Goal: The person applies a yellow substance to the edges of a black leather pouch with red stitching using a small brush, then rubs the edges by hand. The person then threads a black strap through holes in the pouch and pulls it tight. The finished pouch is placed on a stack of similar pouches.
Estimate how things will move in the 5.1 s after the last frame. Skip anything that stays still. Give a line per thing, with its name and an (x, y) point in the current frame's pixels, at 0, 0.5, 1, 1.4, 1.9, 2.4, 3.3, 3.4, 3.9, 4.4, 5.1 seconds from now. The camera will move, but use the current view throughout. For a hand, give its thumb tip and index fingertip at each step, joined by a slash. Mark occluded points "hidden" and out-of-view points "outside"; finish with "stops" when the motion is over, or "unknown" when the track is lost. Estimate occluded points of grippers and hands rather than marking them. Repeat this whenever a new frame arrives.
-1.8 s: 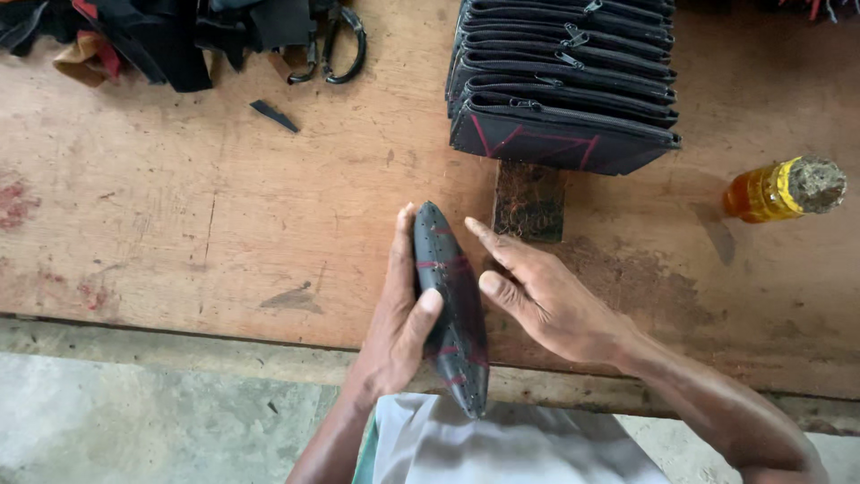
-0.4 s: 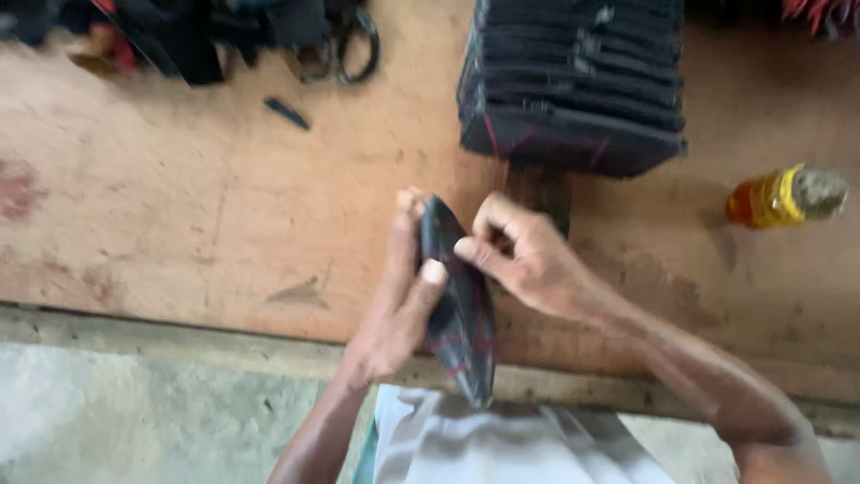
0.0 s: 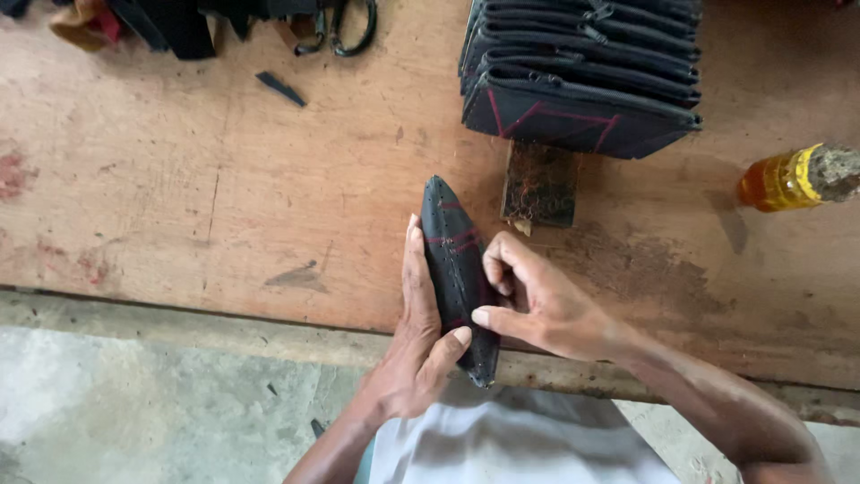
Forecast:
black leather pouch with red stitching: (458, 280) (468, 290) (430, 319) (423, 376) (422, 383) (435, 391) (434, 371) (424, 369) (415, 377) (410, 375) (407, 390)
left hand: (470, 331)/(410, 232) (470, 275)/(429, 190) (418, 392)/(400, 350) (429, 467)/(407, 364) outside/(402, 373) (433, 477)/(422, 378) (445, 446)/(426, 370) (449, 443)/(425, 373) (419, 454)/(417, 346) (413, 457)/(404, 346) (398, 466)/(407, 339)
right hand: (476, 318)/(495, 284) (483, 324)/(487, 233) (459, 357)/(446, 296) (473, 435)/(455, 385) (445, 450)/(440, 407) (457, 458)/(454, 417) (467, 441)/(452, 421) (464, 437)/(453, 418) (447, 436)/(450, 419) (434, 441)/(446, 420) (431, 463)/(435, 437)

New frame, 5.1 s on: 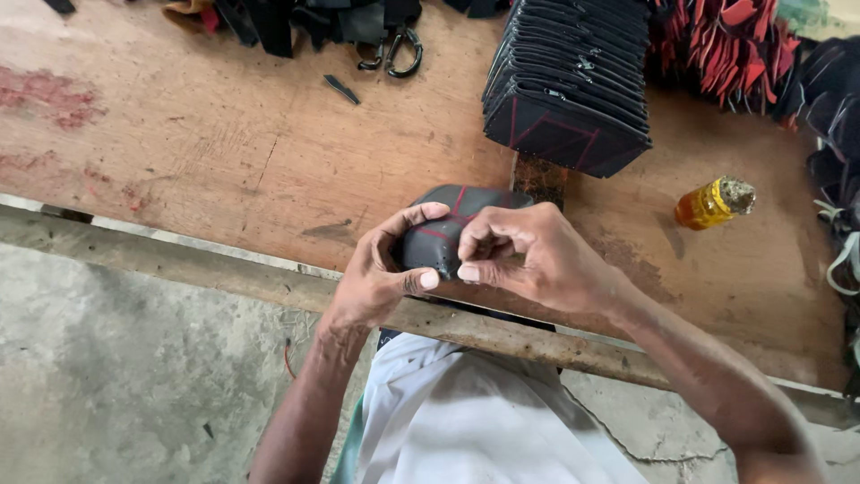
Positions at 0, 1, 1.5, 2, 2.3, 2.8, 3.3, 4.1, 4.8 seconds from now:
black leather pouch with red stitching: (450, 226) (459, 211) (429, 189) (413, 182) (410, 181) (422, 182) (424, 186) (441, 184) (442, 187)
left hand: (438, 283)/(442, 213) (458, 262)/(453, 209) (409, 238)/(406, 196) (410, 243)/(404, 191) (407, 241)/(404, 191) (409, 243)/(411, 196) (420, 248)/(420, 196) (438, 236)/(432, 185) (451, 235)/(410, 185)
right hand: (465, 278)/(469, 259) (480, 252)/(483, 236) (448, 235)/(433, 210) (426, 231)/(417, 210) (424, 228)/(423, 213) (430, 229)/(435, 222) (442, 231)/(442, 225) (463, 226)/(451, 205) (472, 227)/(465, 209)

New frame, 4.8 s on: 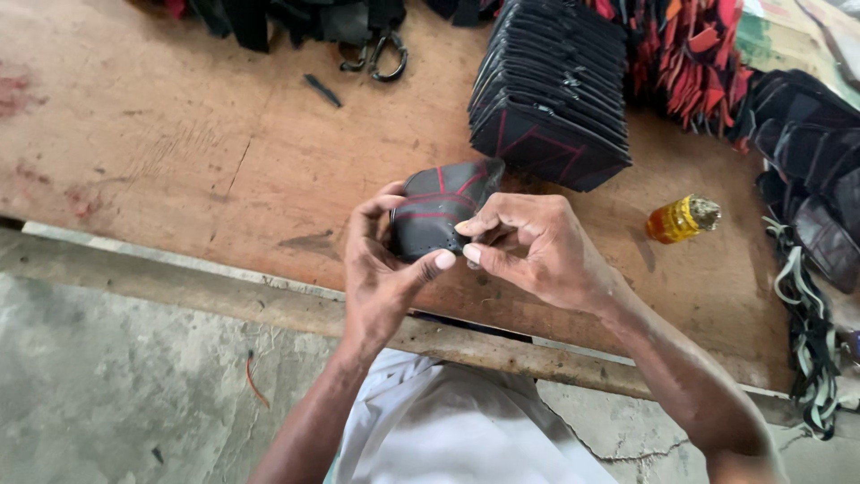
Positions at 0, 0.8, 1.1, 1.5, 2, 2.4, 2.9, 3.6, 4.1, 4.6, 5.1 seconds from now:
black leather pouch with red stitching: (439, 208) (450, 213) (415, 207) (448, 235) (426, 223) (436, 229) (508, 191) (489, 242) (522, 266) (476, 228) (465, 227)
left hand: (448, 258)/(404, 204) (446, 265)/(452, 221) (459, 257)/(453, 228) (436, 248)/(450, 213) (462, 260)/(453, 229) (411, 225)/(439, 207) (450, 240)/(457, 199) (456, 339)/(493, 330) (484, 288)/(474, 215) (432, 271)/(426, 255) (442, 285)/(424, 247)
right hand: (470, 250)/(463, 232) (494, 265)/(497, 250) (487, 244)/(503, 239) (503, 250)/(498, 222) (494, 259)/(500, 234) (517, 227)/(504, 204) (586, 162)/(575, 128) (573, 291)/(547, 219) (523, 300)/(544, 224) (471, 299)/(480, 243) (467, 284)/(464, 241)

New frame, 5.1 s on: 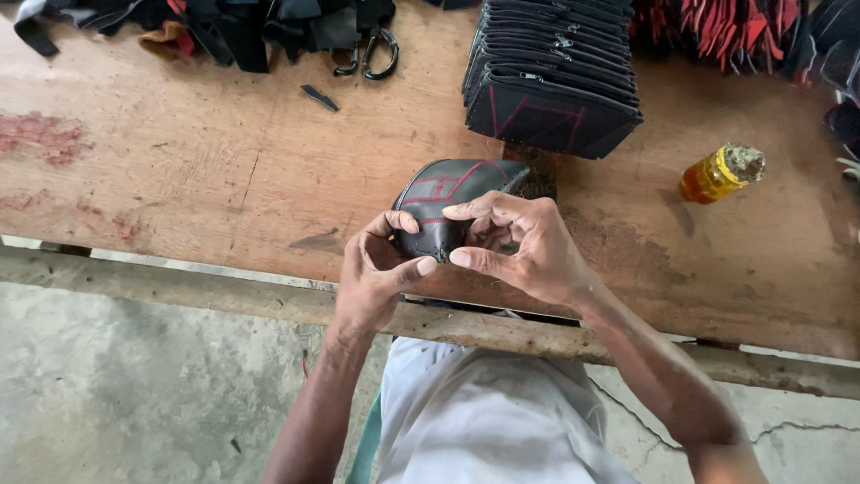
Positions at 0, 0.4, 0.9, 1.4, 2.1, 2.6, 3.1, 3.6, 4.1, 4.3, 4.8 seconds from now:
black leather pouch with red stitching: (450, 204) (446, 209) (446, 211) (439, 205) (421, 206) (423, 204) (419, 219) (413, 214) (422, 215) stops
left hand: (433, 264)/(414, 230) (438, 266)/(414, 232) (444, 272)/(419, 235) (458, 271)/(426, 246) (424, 270)/(398, 238) (432, 269)/(399, 238) (400, 271)/(394, 222) (403, 275)/(405, 228) (417, 261)/(414, 223) (415, 254)/(416, 215) (412, 265)/(418, 217)
right hand: (458, 261)/(452, 219) (460, 263)/(455, 226) (467, 267)/(462, 232) (471, 272)/(477, 240) (448, 266)/(440, 234) (443, 268)/(438, 233) (425, 268)/(410, 243) (419, 263)/(409, 236) (423, 256)/(422, 236) (426, 248)/(422, 225) (432, 250)/(427, 228)

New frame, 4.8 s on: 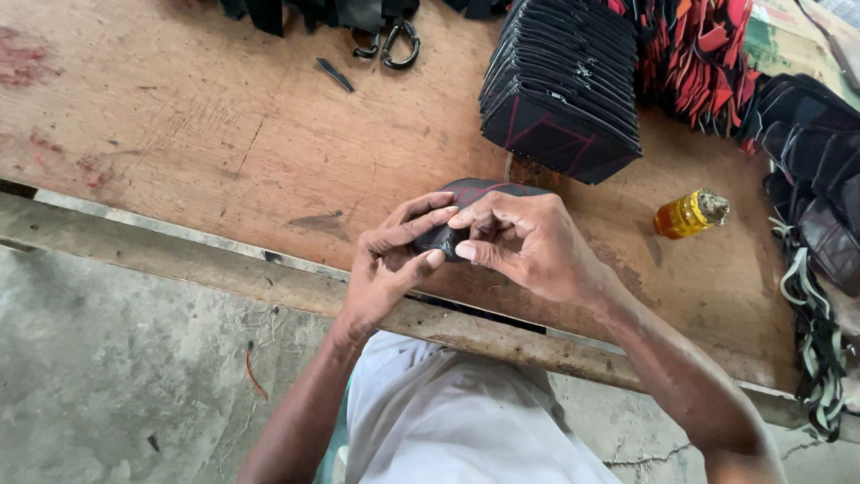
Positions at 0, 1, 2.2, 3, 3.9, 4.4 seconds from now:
black leather pouch with red stitching: (470, 211) (479, 224) (463, 216) (642, 264) (648, 255) (648, 255)
small bottle of yellow liquid: (689, 215) (689, 215) (689, 215) (689, 215) (689, 215) (674, 192)
bundle of black and pale straps: (809, 320) (809, 320) (809, 320) (809, 320) (814, 324) (777, 245)
left hand: (440, 261)/(450, 215) (470, 286)/(477, 248) (401, 213)/(404, 182) (586, 210)/(592, 231) (720, 249)/(763, 232) (660, 207)/(691, 206)
right hand: (463, 249)/(459, 227) (487, 282)/(487, 258) (636, 209)/(639, 181) (726, 258)/(721, 234) (755, 278)/(796, 275) (739, 237)/(740, 225)

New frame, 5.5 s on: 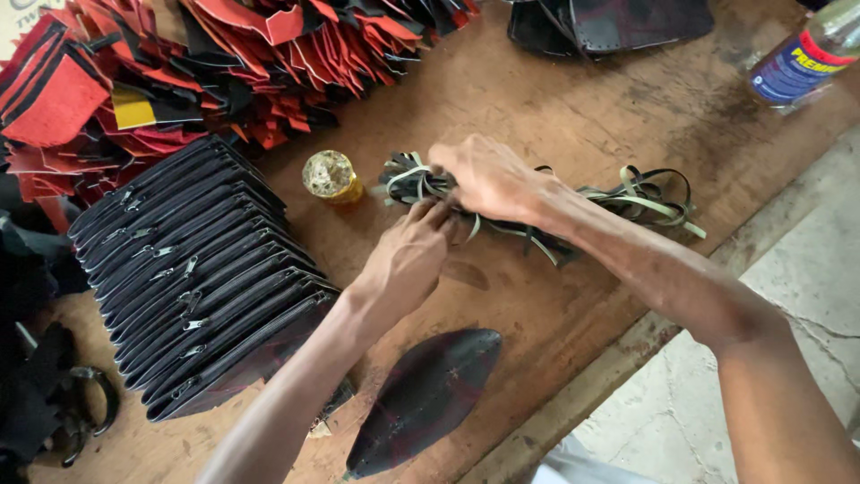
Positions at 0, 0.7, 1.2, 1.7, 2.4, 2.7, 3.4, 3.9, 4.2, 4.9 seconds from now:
black leather pouch with red stitching: (425, 401) (425, 401) (425, 401) (425, 401) (425, 401) (425, 401) (403, 410) (395, 450) outside outside
bundle of black and pale straps: (537, 204) (530, 215) (534, 204) (520, 219) stops
black strap with pale underside: hidden (444, 177) (484, 172) (458, 175) (452, 215) (470, 218) outside outside outside outside
left hand: (429, 260)/(454, 213) (472, 287)/(454, 187) (447, 225)/(455, 189) (452, 213)/(446, 196) (434, 222)/(453, 232) (434, 256)/(449, 239) (386, 460)/(355, 408) outside/(326, 454) outside outside
right hand: (448, 193)/(441, 168) (482, 174)/(474, 159) (756, 48)/(720, 23) (498, 176)/(476, 162) (514, 217)/(512, 121) (505, 205)/(495, 185) (435, 425)/(432, 417) (433, 432)/(430, 426) (448, 451)/(450, 441) outside

